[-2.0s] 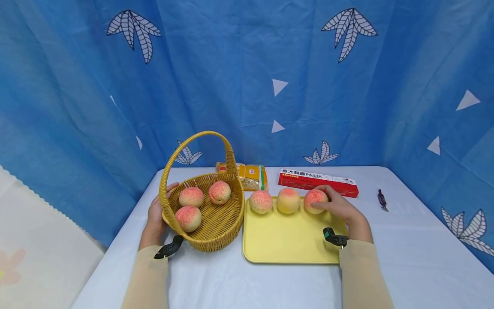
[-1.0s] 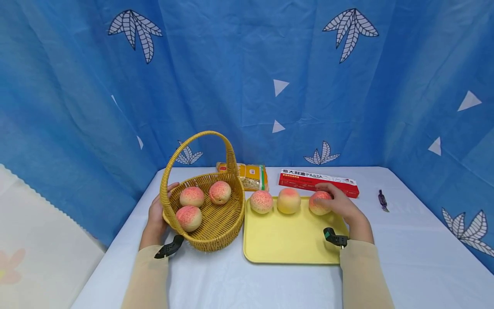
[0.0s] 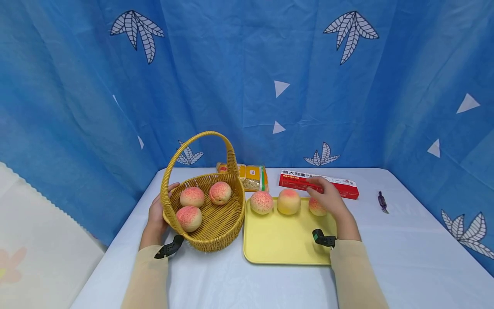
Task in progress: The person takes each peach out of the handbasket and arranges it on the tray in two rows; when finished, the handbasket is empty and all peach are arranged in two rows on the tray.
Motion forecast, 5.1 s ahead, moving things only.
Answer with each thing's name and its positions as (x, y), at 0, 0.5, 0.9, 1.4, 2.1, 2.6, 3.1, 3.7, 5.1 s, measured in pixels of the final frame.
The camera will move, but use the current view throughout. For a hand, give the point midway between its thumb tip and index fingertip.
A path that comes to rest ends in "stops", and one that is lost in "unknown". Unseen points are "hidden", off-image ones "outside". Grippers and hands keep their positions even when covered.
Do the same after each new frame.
right hand: (308, 185) (301, 182) (293, 183) (281, 186) (252, 191) (218, 202) (198, 208) (187, 217) (189, 219)

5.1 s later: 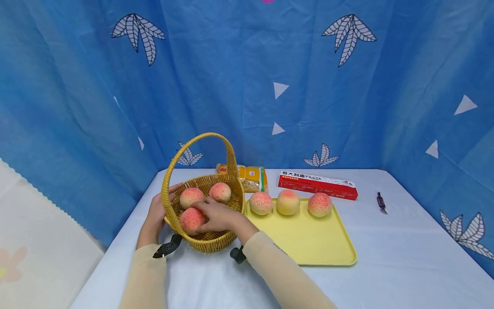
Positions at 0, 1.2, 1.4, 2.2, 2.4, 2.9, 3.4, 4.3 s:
pink and yellow peach: (192, 221) (196, 218) (196, 216) (199, 204) (204, 206) (220, 206) (232, 212) (263, 208)
right hand: (189, 220) (191, 219) (190, 217) (196, 205) (201, 205) (219, 205) (231, 211) (259, 209)

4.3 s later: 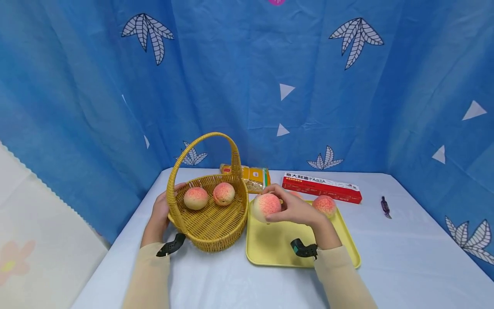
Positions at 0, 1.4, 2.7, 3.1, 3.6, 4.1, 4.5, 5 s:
pink and yellow peach: (267, 208) (268, 229) (270, 233) stops
right hand: (263, 208) (261, 231) (264, 223) (262, 218) (258, 205) (254, 196) (247, 192) (233, 188)

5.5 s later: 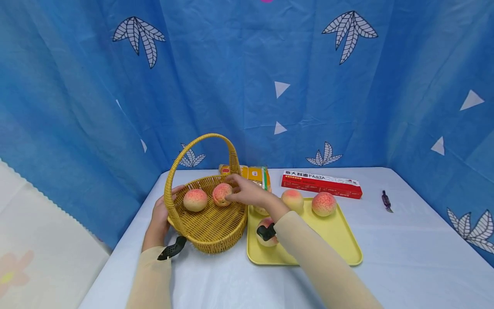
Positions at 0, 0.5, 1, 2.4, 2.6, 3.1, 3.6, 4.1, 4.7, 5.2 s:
pink and yellow peach: (223, 195) (222, 195) (218, 198) (213, 209) (212, 209) (212, 205) (216, 203) (228, 199) (250, 201) (270, 207)
right hand: (224, 189) (217, 188) (212, 194) (203, 207) (202, 206) (202, 202) (207, 199) (219, 195) (243, 195) (263, 202)

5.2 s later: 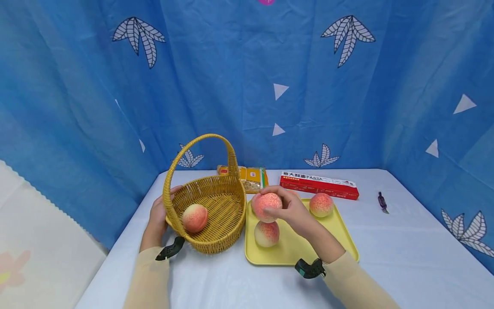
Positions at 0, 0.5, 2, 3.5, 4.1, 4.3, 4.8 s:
pink and yellow peach: (269, 208) (283, 212) (293, 229) stops
right hand: (262, 202) (277, 209) (286, 226) (288, 221) (280, 211) (272, 210) (250, 212)

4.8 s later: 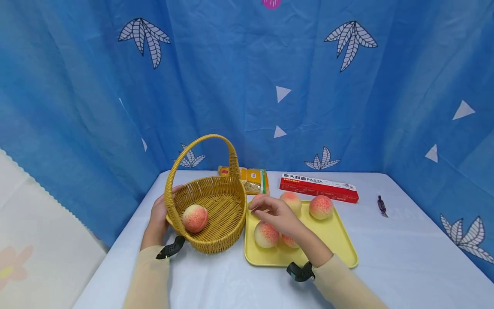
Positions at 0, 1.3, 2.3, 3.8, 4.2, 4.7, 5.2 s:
right hand: (251, 212) (209, 212) (194, 209) (194, 221) stops

